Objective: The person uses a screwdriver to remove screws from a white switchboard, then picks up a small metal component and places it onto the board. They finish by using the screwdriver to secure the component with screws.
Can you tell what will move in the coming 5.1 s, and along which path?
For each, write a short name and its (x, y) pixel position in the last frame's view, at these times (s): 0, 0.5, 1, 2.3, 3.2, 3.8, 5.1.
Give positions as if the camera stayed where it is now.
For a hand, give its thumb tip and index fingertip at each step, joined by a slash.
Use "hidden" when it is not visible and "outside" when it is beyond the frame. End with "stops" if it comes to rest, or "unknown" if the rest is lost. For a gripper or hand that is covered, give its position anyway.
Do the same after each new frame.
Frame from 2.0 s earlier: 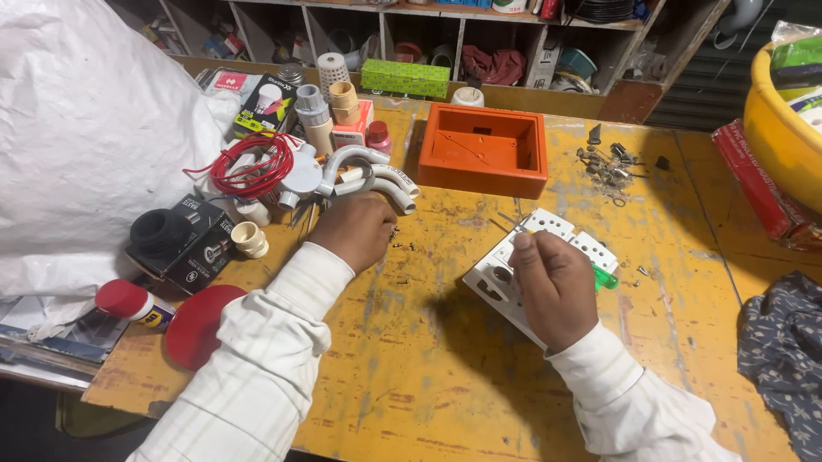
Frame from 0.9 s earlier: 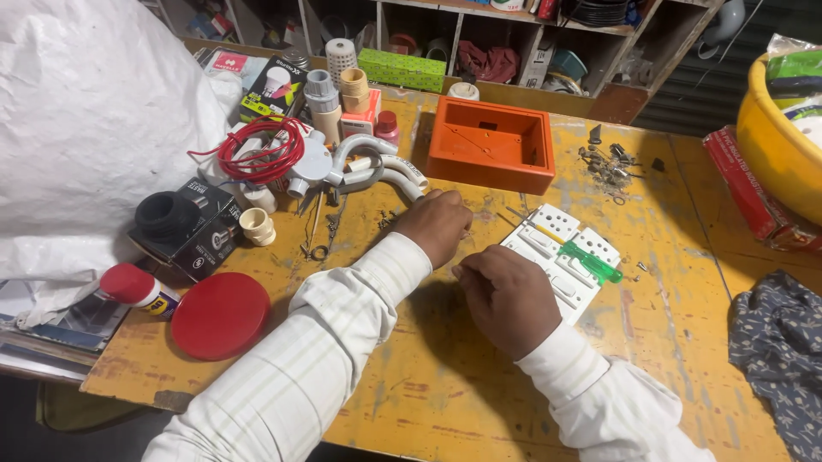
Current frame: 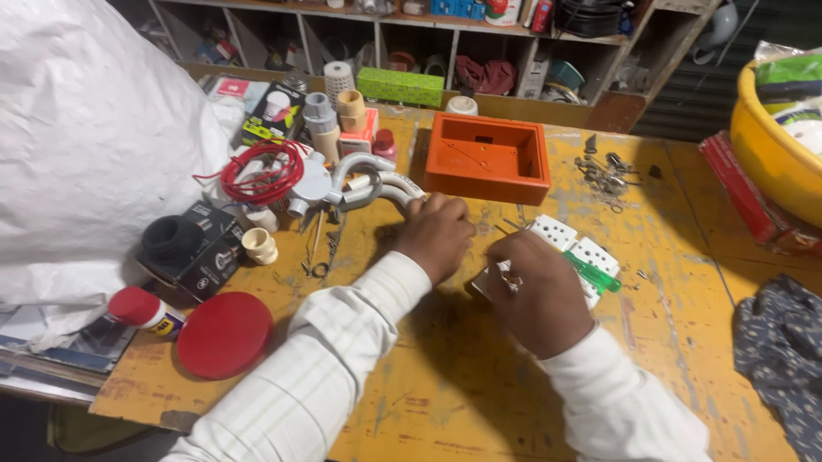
left hand: (466, 243)/(470, 241) (481, 236)/(479, 232) (493, 240)/(495, 227) (495, 247)/(498, 231) (510, 255)/(511, 230) (503, 249)/(500, 220) (501, 243)/(506, 225)
right hand: (492, 269)/(493, 258) (519, 248)/(519, 238) (519, 246)/(531, 211) (518, 252)/(525, 219) (523, 239)/(535, 231) (520, 243)/(532, 217) (522, 238)/(515, 232)

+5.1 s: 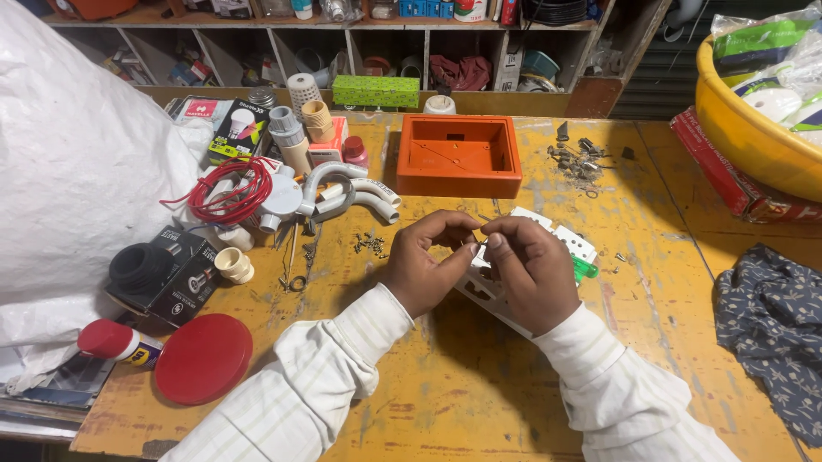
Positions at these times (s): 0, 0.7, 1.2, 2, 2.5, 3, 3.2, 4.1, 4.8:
white switchboard: (523, 269) (523, 269) (523, 269) (523, 269) (523, 269) (532, 278) (533, 278) (501, 238) (481, 221)
green-handled screwdriver: (568, 261) (568, 261) (568, 261) (568, 261) (568, 261) (565, 257) (590, 239) (591, 210) (545, 240)
small metal component: (482, 237) (479, 240) (474, 244) (490, 223) (599, 201) hidden hidden hidden hidden
left hand: (472, 246)/(476, 228) (470, 245)/(469, 240) (467, 247)/(469, 247) (402, 202)/(402, 202) (385, 242)/(380, 236) (489, 302)/(463, 272) (475, 301)/(435, 298) (450, 249)/(449, 227) (429, 230)/(431, 209)
right hand: (491, 240)/(485, 234) (485, 244)/(481, 237) (485, 254)/(481, 244) (497, 248)/(497, 227) (606, 209)/(607, 202) (557, 263)/(555, 247) (573, 236)/(573, 226) (569, 221)/(571, 202) (546, 233)/(554, 227)

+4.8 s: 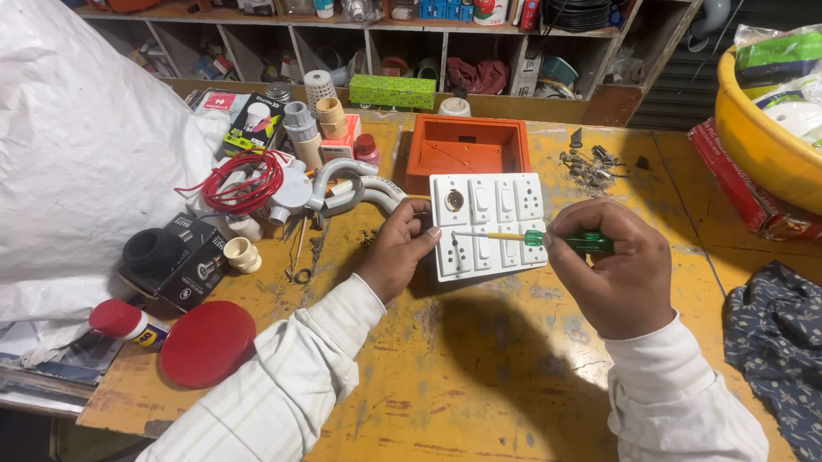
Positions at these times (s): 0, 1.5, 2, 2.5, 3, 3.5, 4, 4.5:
green-handled screwdriver: (532, 237) (202, 301) (325, 238) (411, 207) (444, 227) (433, 224) (449, 227) (443, 229)
left hand: (437, 231)/(440, 211) (441, 242)/(440, 228) (440, 253)/(445, 222) stops
right hand: (553, 239)/(561, 234) (453, 261)/(470, 226) (493, 227)/(504, 205) (492, 228)/(496, 209) (526, 233)/(541, 216) (497, 239)/(501, 217) (522, 225)/(540, 210) (497, 242)/(499, 225)

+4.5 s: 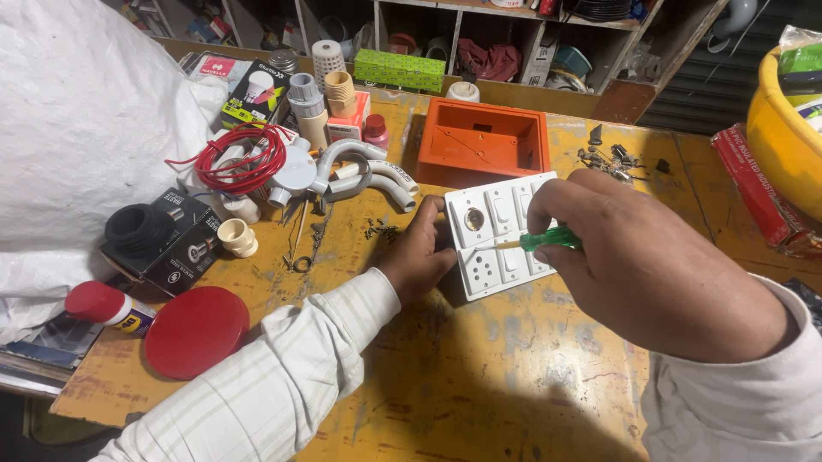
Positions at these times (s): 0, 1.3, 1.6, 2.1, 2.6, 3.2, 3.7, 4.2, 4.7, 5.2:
green-handled screwdriver: (524, 243) (529, 242) (529, 241) (530, 241) (530, 243) (528, 240) (530, 238) (528, 238) (534, 237) (552, 235)
left hand: (456, 251)/(459, 213) (455, 253)/(462, 212) (457, 254)/(463, 211) (456, 253)/(461, 214) (456, 251)/(460, 210) (454, 250)/(458, 212) (452, 251)/(458, 211) (451, 251)/(458, 211) (452, 254)/(462, 212) (471, 266)/(456, 202)
right hand: (531, 246)/(534, 226) (534, 249)/(543, 221) (535, 248)/(548, 222) (547, 231)/(569, 211) (539, 247)/(547, 224) (527, 251)/(536, 213) (524, 244)/(543, 202) (543, 224)/(562, 203) (534, 236)/(550, 196) (567, 232)/(577, 230)

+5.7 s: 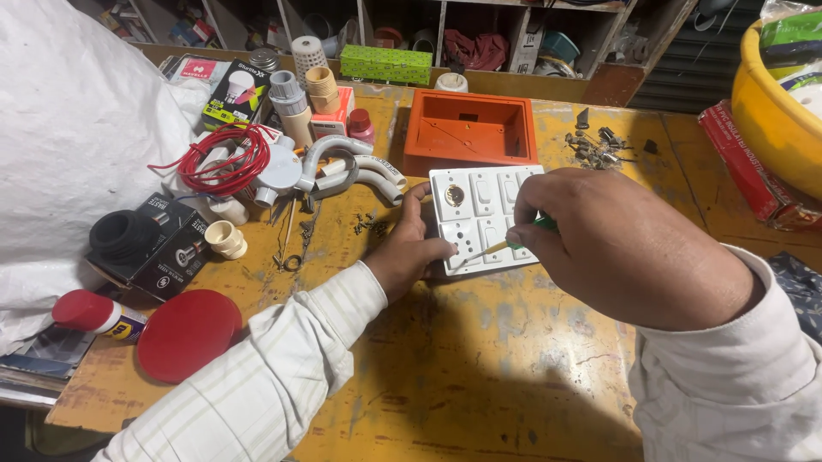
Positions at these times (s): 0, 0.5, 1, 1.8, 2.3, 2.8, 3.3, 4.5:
green-handled screwdriver: (511, 241) (494, 245) (484, 247) (483, 238) (481, 233) (535, 197) (527, 198) (511, 209)
left hand: (449, 249)/(436, 188) (445, 240)/(434, 186) (450, 238)/(444, 192) (442, 230)/(440, 190) (440, 221)/(440, 188) (431, 221)/(439, 203) (435, 226)/(437, 208) (437, 226)/(436, 214)
right hand: (517, 235)/(535, 226) (507, 258)/(497, 252) (484, 252)/(510, 245) (491, 242)/(502, 206) (477, 238)/(484, 209) (566, 154)/(581, 162) (548, 187)/(562, 173) (523, 217)/(535, 174)

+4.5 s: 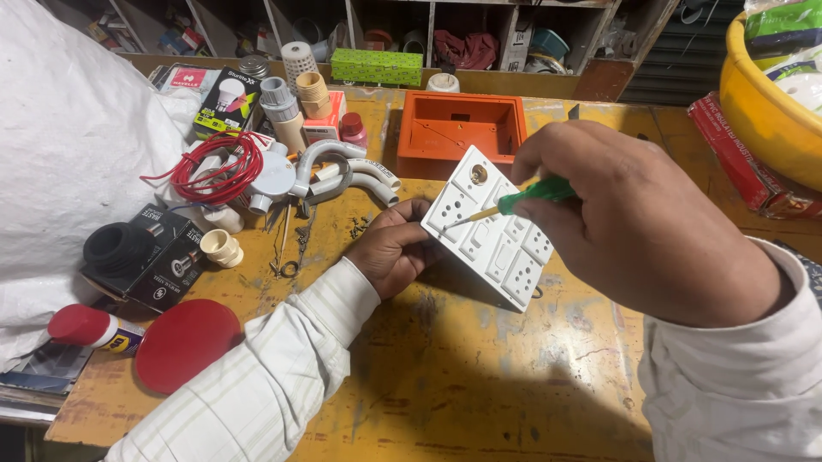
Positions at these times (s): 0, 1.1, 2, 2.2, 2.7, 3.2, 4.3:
green-handled screwdriver: (505, 205) (506, 215) stops
left hand: (434, 224)/(432, 212) (435, 230)/(430, 216) (441, 239)/(431, 219) stops
right hand: (517, 213)/(527, 169) (518, 225)/(519, 186) (522, 215)/(527, 186) (509, 224)/(527, 173) (525, 218)/(531, 178) (519, 217)/(538, 173) (526, 217)/(532, 178)

